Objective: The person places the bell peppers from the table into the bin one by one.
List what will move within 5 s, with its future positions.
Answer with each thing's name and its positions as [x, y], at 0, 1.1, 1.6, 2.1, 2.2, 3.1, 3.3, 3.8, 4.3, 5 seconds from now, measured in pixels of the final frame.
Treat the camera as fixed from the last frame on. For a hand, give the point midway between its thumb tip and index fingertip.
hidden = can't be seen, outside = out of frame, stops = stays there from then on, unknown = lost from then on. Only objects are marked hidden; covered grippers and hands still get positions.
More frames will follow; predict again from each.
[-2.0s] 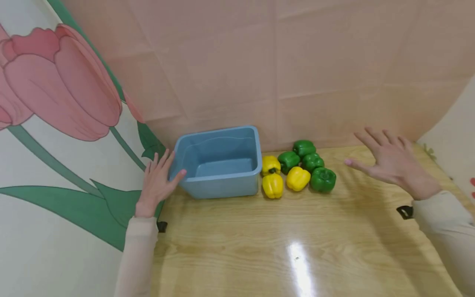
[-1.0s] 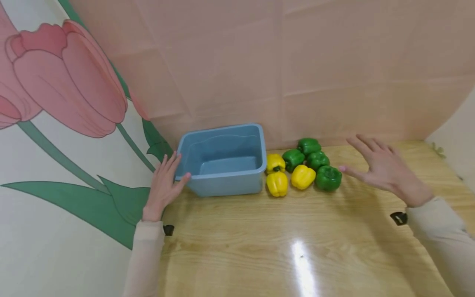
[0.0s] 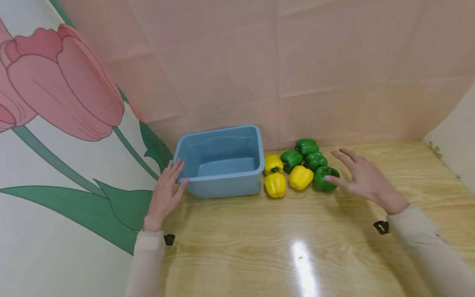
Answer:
right hand: [339, 165] [330, 174] [327, 178] [326, 176] [326, 176] [326, 174] [327, 174] stops

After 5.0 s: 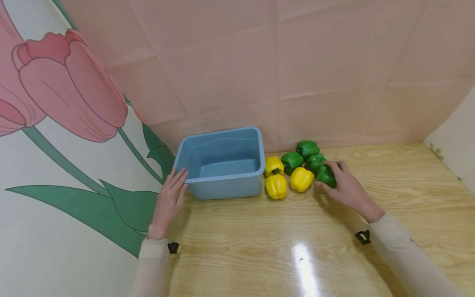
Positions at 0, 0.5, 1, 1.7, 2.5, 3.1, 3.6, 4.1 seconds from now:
green bell pepper: [327, 176] [327, 174] [327, 173] [324, 170] [322, 167] [320, 164] [319, 161] [316, 158]
right hand: [329, 173] [329, 170] [328, 169] [326, 168] [324, 164] [321, 161] [319, 158] [317, 156]

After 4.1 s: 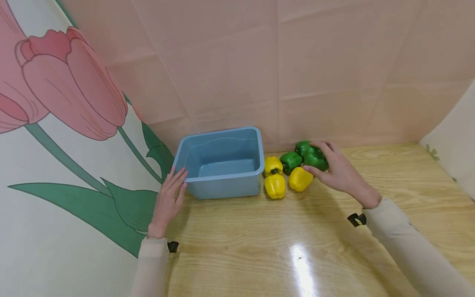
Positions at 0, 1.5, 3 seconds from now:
green bell pepper: [315, 158] [302, 150] [292, 148]
right hand: [316, 156] [303, 149] [293, 146]

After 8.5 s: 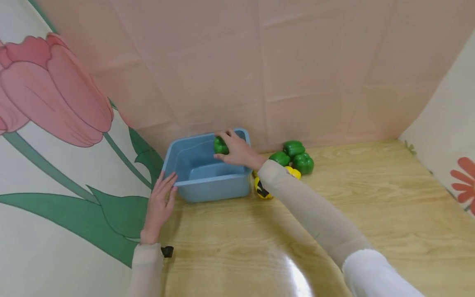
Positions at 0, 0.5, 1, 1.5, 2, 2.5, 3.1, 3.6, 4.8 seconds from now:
green bell pepper: [221, 145] [222, 148] [223, 149] [221, 150] [220, 151] [194, 177] stops
right hand: [222, 145] [223, 148] [224, 149] [222, 150] [222, 150] [221, 148] [223, 148] [223, 149] [225, 155]

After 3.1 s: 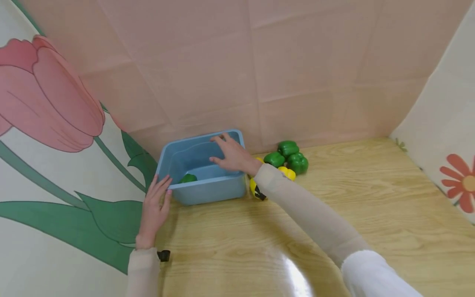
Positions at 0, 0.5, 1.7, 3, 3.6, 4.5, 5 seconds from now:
right hand: [217, 149] [217, 150] [219, 157] [235, 162] [247, 164] [262, 166] [266, 167]

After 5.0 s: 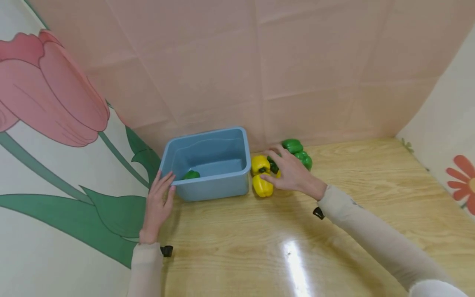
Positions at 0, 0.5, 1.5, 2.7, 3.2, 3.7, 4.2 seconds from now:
right hand: [269, 165] [273, 166] [280, 169] [284, 172] [285, 174] [285, 177] [286, 179]

